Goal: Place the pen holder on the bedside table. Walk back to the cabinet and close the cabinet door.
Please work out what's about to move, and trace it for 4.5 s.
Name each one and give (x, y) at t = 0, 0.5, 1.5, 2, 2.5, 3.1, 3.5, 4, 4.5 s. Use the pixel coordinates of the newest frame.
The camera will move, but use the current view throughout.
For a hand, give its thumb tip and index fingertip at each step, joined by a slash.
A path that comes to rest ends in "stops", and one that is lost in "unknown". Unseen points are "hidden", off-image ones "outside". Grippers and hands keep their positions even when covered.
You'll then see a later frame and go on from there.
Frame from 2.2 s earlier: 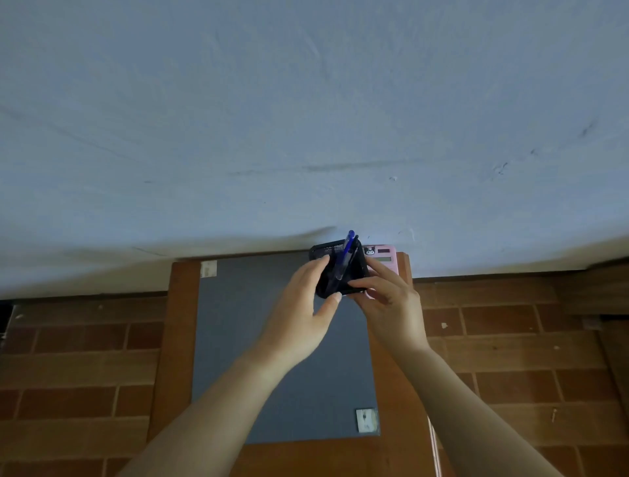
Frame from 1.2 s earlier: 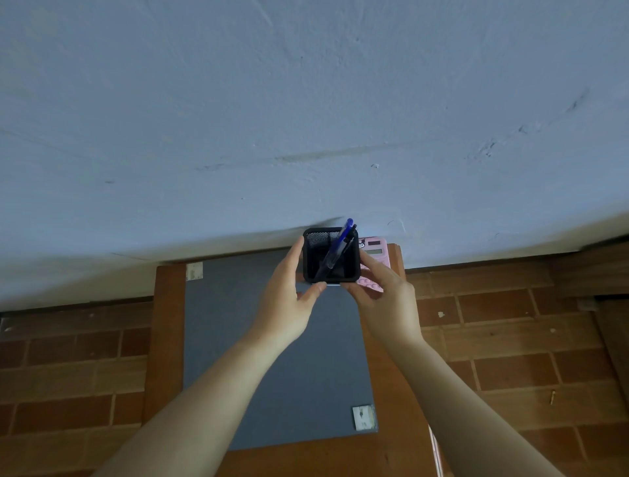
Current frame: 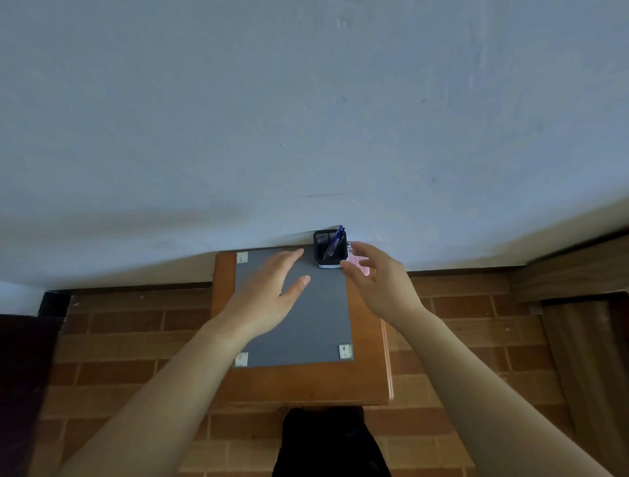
left hand: (309, 274)/(303, 242) (200, 322)/(190, 252) unknown
right hand: (344, 260)/(349, 242) (272, 321)/(281, 257) unknown

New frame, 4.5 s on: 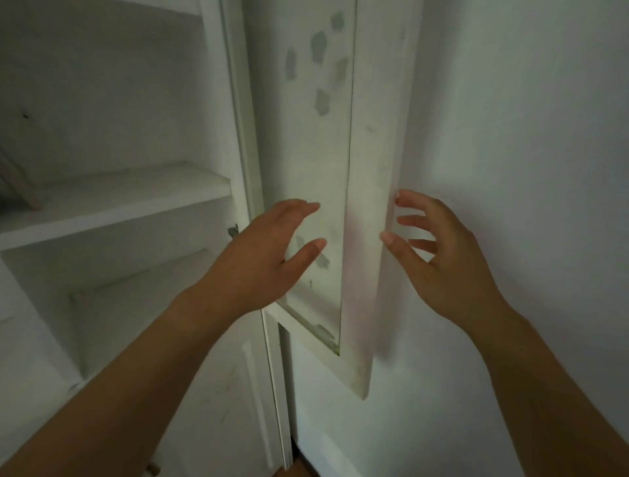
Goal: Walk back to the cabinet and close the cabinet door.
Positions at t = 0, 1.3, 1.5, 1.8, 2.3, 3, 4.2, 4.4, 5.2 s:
white-framed glass cabinet door: (314, 157) outside outside outside outside outside outside outside outside
left hand: (326, 239)/(324, 198) outside outside outside outside outside outside outside outside
right hand: (384, 230)/(395, 191) (410, 79)/(416, 20) (404, 85)/(408, 27) (397, 93)/(403, 35) (330, 87)/(344, 15) outside outside outside outside

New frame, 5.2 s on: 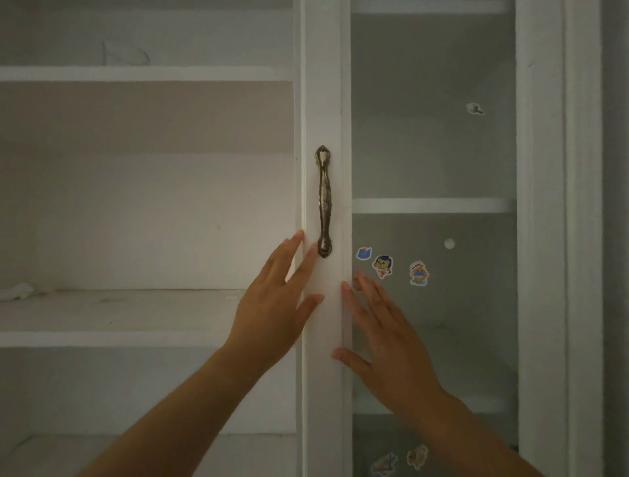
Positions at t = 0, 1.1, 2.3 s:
left hand: (322, 294)/(311, 242) (345, 354)/(329, 278) (343, 371)/(333, 280)
right hand: (329, 347)/(345, 281) (358, 366)/(373, 289) (360, 369)/(369, 299)

